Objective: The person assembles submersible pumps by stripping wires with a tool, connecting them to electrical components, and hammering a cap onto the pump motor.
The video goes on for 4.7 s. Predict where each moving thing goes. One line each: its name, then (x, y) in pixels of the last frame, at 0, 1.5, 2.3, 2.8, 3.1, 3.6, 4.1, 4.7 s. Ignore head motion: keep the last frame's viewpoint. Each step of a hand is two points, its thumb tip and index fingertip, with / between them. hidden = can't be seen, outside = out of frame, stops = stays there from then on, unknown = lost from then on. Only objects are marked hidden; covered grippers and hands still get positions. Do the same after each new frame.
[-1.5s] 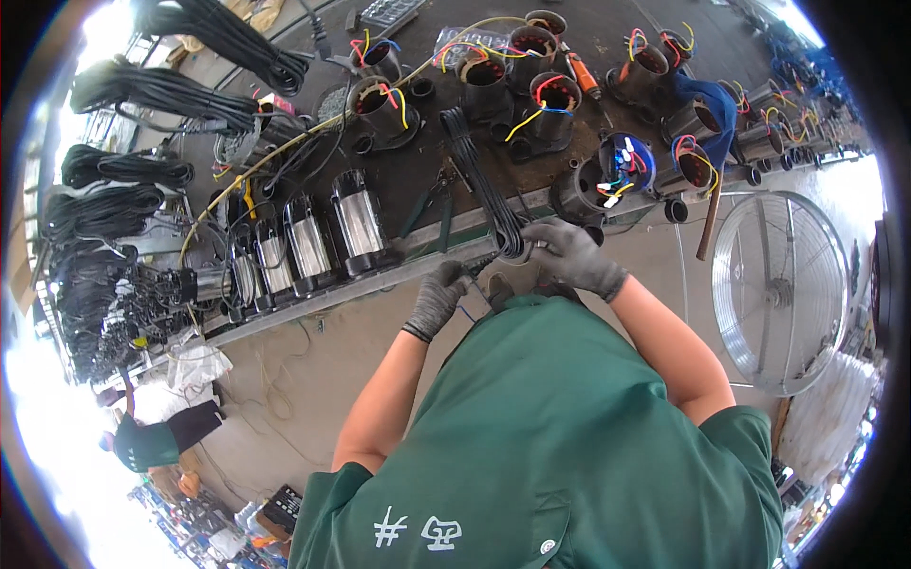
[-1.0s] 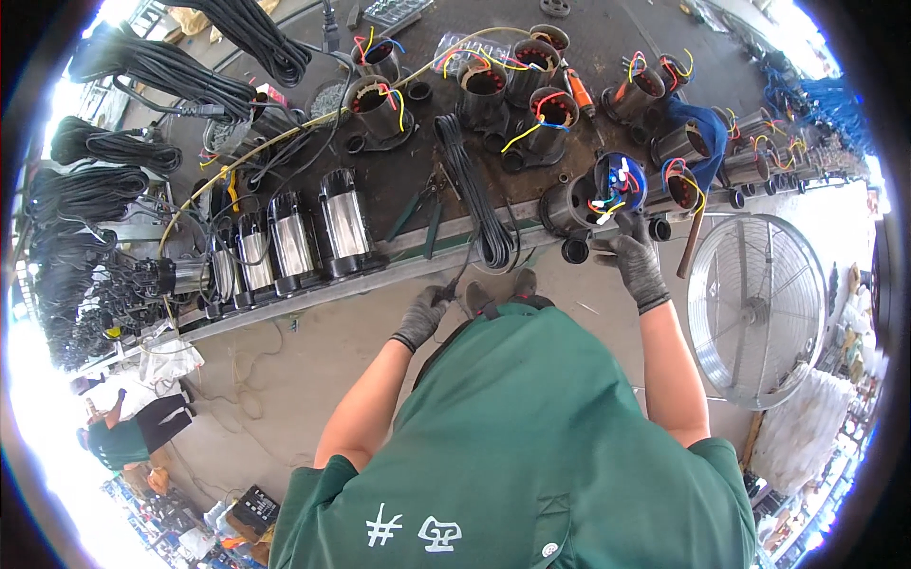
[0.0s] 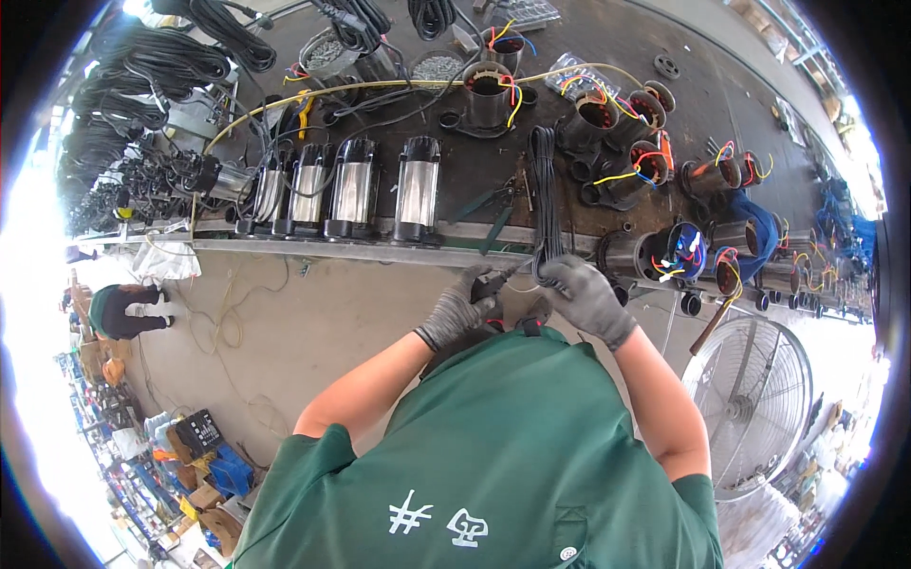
black pump cap with blue capacitor and wires: (682, 250) (680, 249) (693, 243) (721, 242) (715, 259) (707, 250) (686, 243) (662, 269)
cylindrical pump motor body: (629, 255) (638, 269) (672, 283) (748, 325) (748, 325) (748, 325) (698, 313) (641, 299)
left hand: (490, 303)/(486, 269) (629, 270)/(651, 245) (656, 257)/(665, 247) (672, 218)/(668, 207) (678, 214)/(675, 197) (666, 251)/(664, 207) (646, 248)/(645, 234) (607, 285)/(580, 249)
right hand: (548, 294)/(544, 269) (633, 286)/(650, 254) (645, 287)/(645, 247) (701, 273)/(707, 229) (690, 263)/(703, 217) (719, 229)/(688, 210) (671, 250)/(675, 203) (657, 281)/(657, 225)

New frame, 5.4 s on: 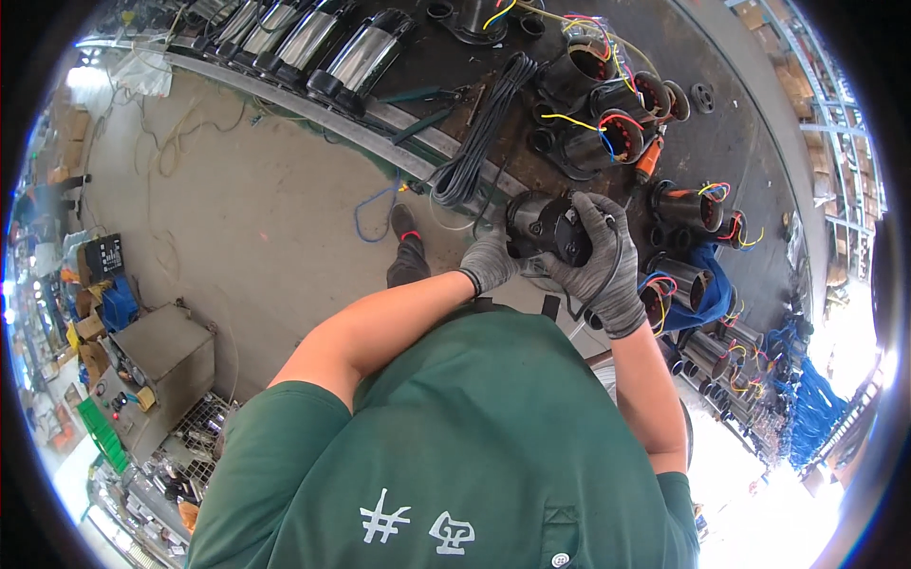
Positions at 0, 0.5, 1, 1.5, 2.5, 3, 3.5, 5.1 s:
cylindrical pump motor body: (531, 220) (539, 211) (541, 211) (541, 208) (554, 202) (559, 218) hidden (638, 293)
left hand: (537, 263)/(514, 213) (532, 267)/(515, 208) (533, 274)/(516, 220) (533, 272)/(518, 223) (503, 223)/(529, 225) (536, 249)/(538, 219) (566, 241)/(579, 180) (563, 261)/(570, 181)
right hand: (551, 258)/(577, 197) (553, 264)/(572, 211) (547, 263)/(571, 214) (548, 257)/(575, 210) (541, 268)/(568, 220) (550, 260)/(573, 216) (553, 256)/(566, 186) (631, 345)/(625, 343)

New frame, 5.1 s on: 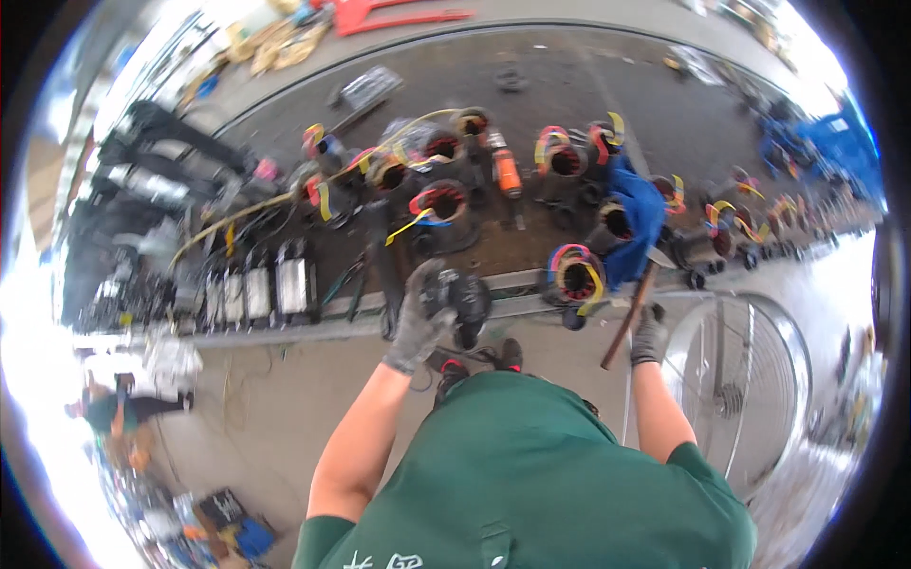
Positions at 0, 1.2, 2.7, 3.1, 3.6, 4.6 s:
black pump cap with blue capacitor and wires: (455, 296) (470, 275) (487, 256) (492, 269) (500, 269) (489, 281)
hammer with wooden handle: (633, 306) (528, 296) (505, 277) (451, 273) (408, 267) (435, 277)
left hand: (460, 318)/(436, 262) (470, 299)/(444, 257) (484, 280)/(469, 248) (480, 308)/(435, 249) (487, 309)/(438, 242) (483, 314)/(444, 252)
right hand: (647, 303)/(643, 306) (551, 318)/(543, 294) (547, 295)/(538, 283) (499, 294)/(501, 277) (466, 284)/(474, 266) (511, 295)/(507, 266)

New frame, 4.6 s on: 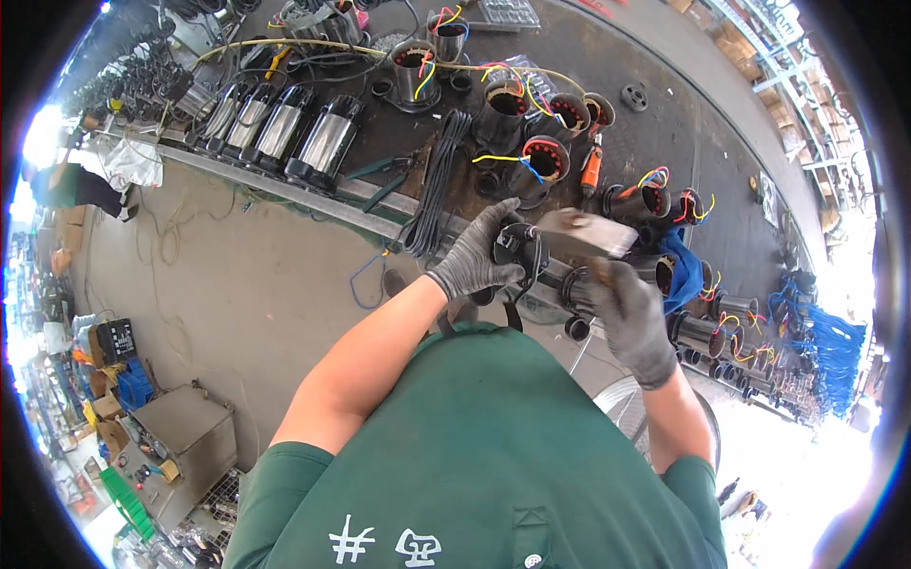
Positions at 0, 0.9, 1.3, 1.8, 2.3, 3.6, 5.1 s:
black pump cap with blue capacitor and wires: (518, 250) (480, 242) (485, 240) (502, 254) (546, 266) (503, 263) (434, 257)
cylindrical pump motor body: (503, 265) (499, 263) (499, 264) (493, 257) (493, 257) (491, 243) (498, 247)
hammer with wooden handle: (591, 245) (649, 301) (623, 363) (605, 354) stops
left hand: (525, 284)/(516, 204) (504, 275)/(498, 200) (501, 270)/(491, 207) (370, 224)/(365, 207) (402, 206)/(396, 194) (411, 222)/(416, 199) (515, 240)/(498, 221)
right hand: (592, 290)/(597, 261) (639, 333)/(640, 326) (642, 332)/(635, 339) (645, 334)/(644, 335) (526, 254)/(559, 213) (525, 249)/(540, 236) (688, 195)/(683, 185)

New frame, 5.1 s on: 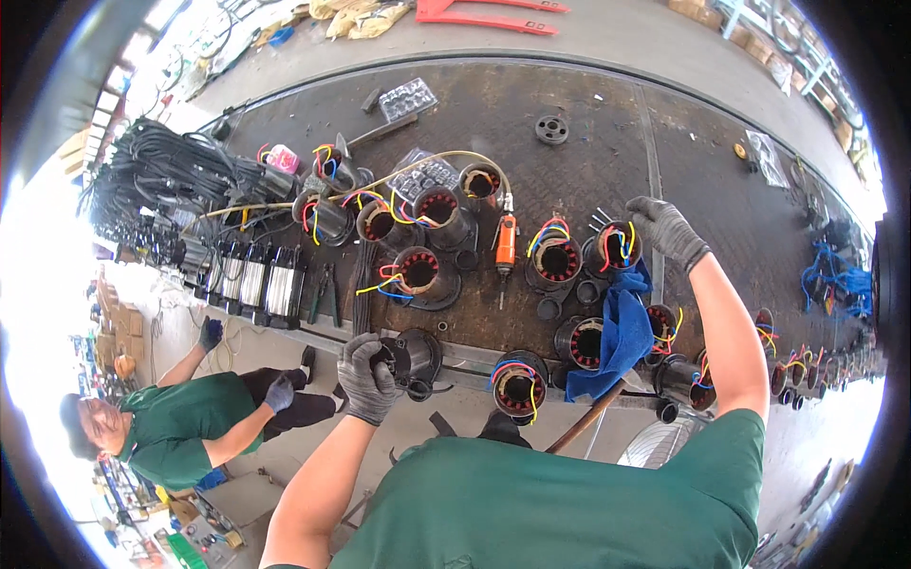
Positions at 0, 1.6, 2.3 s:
bunch of long steel bolts: (601, 220) hidden (667, 198)
right hand: (636, 221)/(631, 210) (620, 234)/(620, 230) (658, 211)/(658, 209)

